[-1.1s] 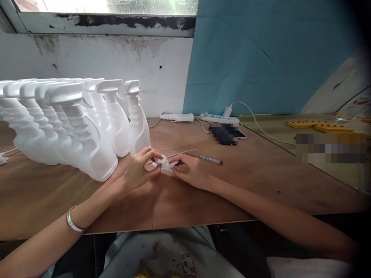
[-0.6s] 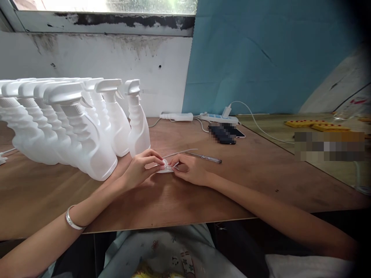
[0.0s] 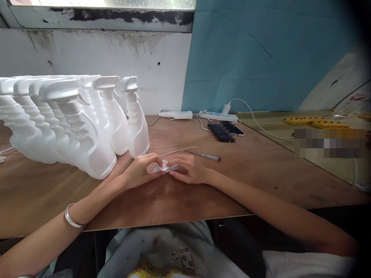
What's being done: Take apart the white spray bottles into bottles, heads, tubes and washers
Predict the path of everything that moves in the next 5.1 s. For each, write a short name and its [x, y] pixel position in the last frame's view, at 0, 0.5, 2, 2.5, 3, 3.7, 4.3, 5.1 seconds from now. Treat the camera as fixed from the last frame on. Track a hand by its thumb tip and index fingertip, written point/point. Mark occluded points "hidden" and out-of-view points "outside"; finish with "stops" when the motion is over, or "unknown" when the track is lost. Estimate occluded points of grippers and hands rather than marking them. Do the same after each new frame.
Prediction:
white trigger spray head: [165, 166] [166, 169] [163, 169] [164, 168] [162, 166] [178, 165] [173, 158] [169, 156]
white spray head cover: [165, 170] [167, 172] [157, 173] [159, 172] [157, 168] [171, 168] [167, 161] [164, 160]
thin white dip tube: [179, 151] [179, 151] [179, 151] [179, 151] [179, 151] [166, 153] [176, 138] [222, 135]
right hand: [172, 173]/[167, 168] [170, 176]/[166, 172] [167, 178]/[167, 165] [167, 174]/[167, 165] [172, 168]/[163, 158] [189, 146]/[180, 142] [190, 135]/[187, 138] [186, 144]/[182, 142]

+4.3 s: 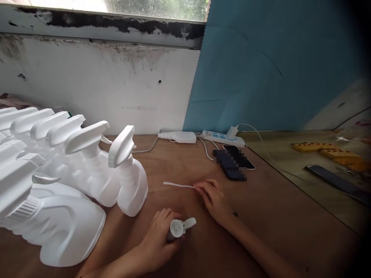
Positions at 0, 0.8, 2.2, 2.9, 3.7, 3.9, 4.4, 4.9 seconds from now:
white trigger spray head: [179, 228] [174, 223] [176, 227] [174, 224] [175, 218] stops
white spray head cover: [172, 236] [168, 231] [168, 233] [167, 231] [172, 225] stops
thin white dip tube: [181, 185] [255, 229] [237, 211] [240, 214] [199, 193] [199, 192] [199, 191] [199, 189]
left hand: [181, 237]/[186, 226] [177, 228]/[182, 222] [176, 232]/[181, 226] [177, 231]/[180, 224] [174, 228]/[175, 223] stops
right hand: [199, 188]/[196, 189] [200, 227]/[194, 224] [200, 225]/[195, 224] [192, 226]/[192, 222] [186, 203]/[188, 203] [184, 204]/[186, 203] [183, 204]/[185, 201] [181, 207]/[182, 203]

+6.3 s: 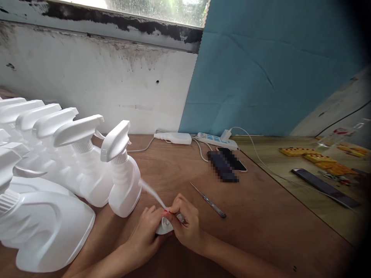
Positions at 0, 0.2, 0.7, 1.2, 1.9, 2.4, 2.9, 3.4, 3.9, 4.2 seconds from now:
white trigger spray head: [165, 225] [164, 227] [165, 226] [171, 211] [169, 211] [170, 213] [171, 214] [171, 215] stops
white spray head cover: [162, 230] [160, 230] [162, 230] [165, 214] [163, 214] [165, 214] [166, 215] [166, 217] stops
thin white dip tube: [153, 193] [156, 251] [152, 217] [191, 165] [185, 164] [189, 165] [192, 167] [193, 175] [194, 171] [195, 182]
white plastic bottle: [175, 138] [175, 138] [175, 138] [175, 138] [175, 138] [234, 119] [258, 109] [250, 122] [260, 114] [255, 128]
left hand: [169, 230]/[174, 222] [167, 229]/[170, 227] [169, 228]/[171, 228] [170, 216]/[167, 214] [168, 212]/[167, 212] [168, 214]/[166, 215] stops
right hand: [168, 212]/[170, 218] [169, 218]/[168, 221] [169, 220]/[169, 223] [186, 169]/[186, 176] [189, 142]/[186, 136] [273, 101]/[262, 109] [304, 84]/[287, 95] [284, 93]/[266, 97] [299, 85]/[283, 94] [284, 98]/[263, 102]

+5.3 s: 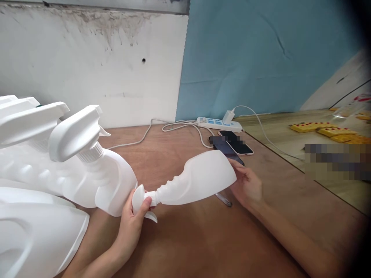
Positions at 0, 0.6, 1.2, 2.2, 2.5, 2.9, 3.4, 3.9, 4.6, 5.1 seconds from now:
white trigger spray head: [143, 202] [146, 202] [147, 203] [148, 206] [149, 208] [151, 211] [166, 261] [171, 247] [219, 137] [178, 120]
white spray head cover: [138, 201] [140, 201] [141, 203] [142, 207] [143, 208] [145, 211] outside [176, 271] [222, 134] [181, 118]
white plastic bottle: [200, 178] [207, 175] [199, 170] [204, 174] [202, 176] [204, 183] [211, 198] [204, 193] [207, 202] [165, 177]
left hand: [150, 195]/[150, 197] [156, 201]/[153, 194] [156, 199]/[154, 195] [161, 205]/[159, 197] [162, 208]/[161, 201] [164, 210]/[164, 206] [168, 252]/[182, 243] [177, 260]/[191, 247] outside [179, 253]/[187, 234]
right hand: [235, 167]/[225, 160] [230, 172]/[229, 163] [226, 168]/[225, 158] [232, 166]/[225, 161] [230, 164]/[231, 170] [222, 163]/[222, 164] [217, 167]/[216, 176] [218, 165]/[215, 171] [189, 153]/[183, 138] [159, 123]/[159, 126]

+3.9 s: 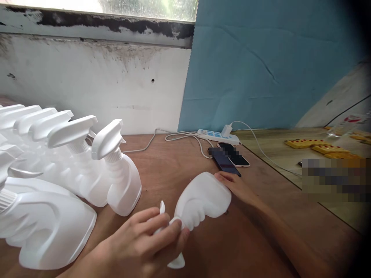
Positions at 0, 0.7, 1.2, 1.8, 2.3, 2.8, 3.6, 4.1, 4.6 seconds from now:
white trigger spray head: [173, 241] [213, 148] [182, 133] [167, 133] [154, 139] [151, 141] [151, 141] [170, 133] [179, 137]
white spray head cover: [176, 261] [216, 146] [184, 131] [168, 131] [154, 137] [151, 138] [151, 138] [171, 130] [181, 134]
white plastic bottle: [203, 199] [202, 196] [170, 179] [158, 178] [147, 182] [143, 184] [143, 184] [150, 181] [165, 178]
left hand: [178, 242]/[190, 235] [186, 250]/[207, 247] [179, 252]/[186, 234] [175, 250]/[182, 229] [174, 251]/[182, 229] [175, 251]/[183, 229] [175, 250]/[182, 230] [174, 241]/[181, 228] [176, 248]/[181, 229]
right hand: [216, 174]/[213, 179] [190, 158]/[186, 147] [168, 135]/[167, 137] [147, 156]/[155, 144] [141, 184]/[153, 161] [162, 186]/[165, 166] [164, 172]/[165, 159] [157, 146]/[155, 145] [159, 140]/[165, 145]

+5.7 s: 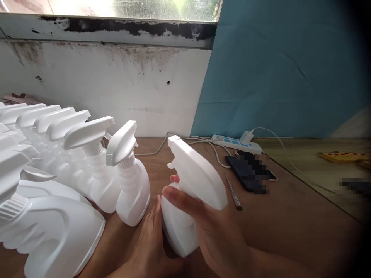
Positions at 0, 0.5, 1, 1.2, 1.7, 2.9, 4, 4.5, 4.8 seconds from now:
white trigger spray head: [194, 174] [192, 169] [183, 163] [179, 146] [195, 125] [231, 120] hidden [194, 205] [165, 236]
white spray head cover: [198, 171] [195, 166] [188, 159] [182, 142] [198, 122] [234, 118] hidden [197, 213] [161, 240]
thin white dip tube: hidden hidden hidden hidden hidden hidden hidden [212, 164] [223, 207]
white plastic bottle: [180, 224] [183, 229] [191, 236] [189, 228] [184, 216] [182, 139] [152, 139] stops
right hand: [170, 182]/[182, 176] [169, 195]/[179, 182] [201, 192]/[178, 175] [197, 173]/[177, 161] [200, 141]/[191, 136] [213, 125]/[215, 127] unknown

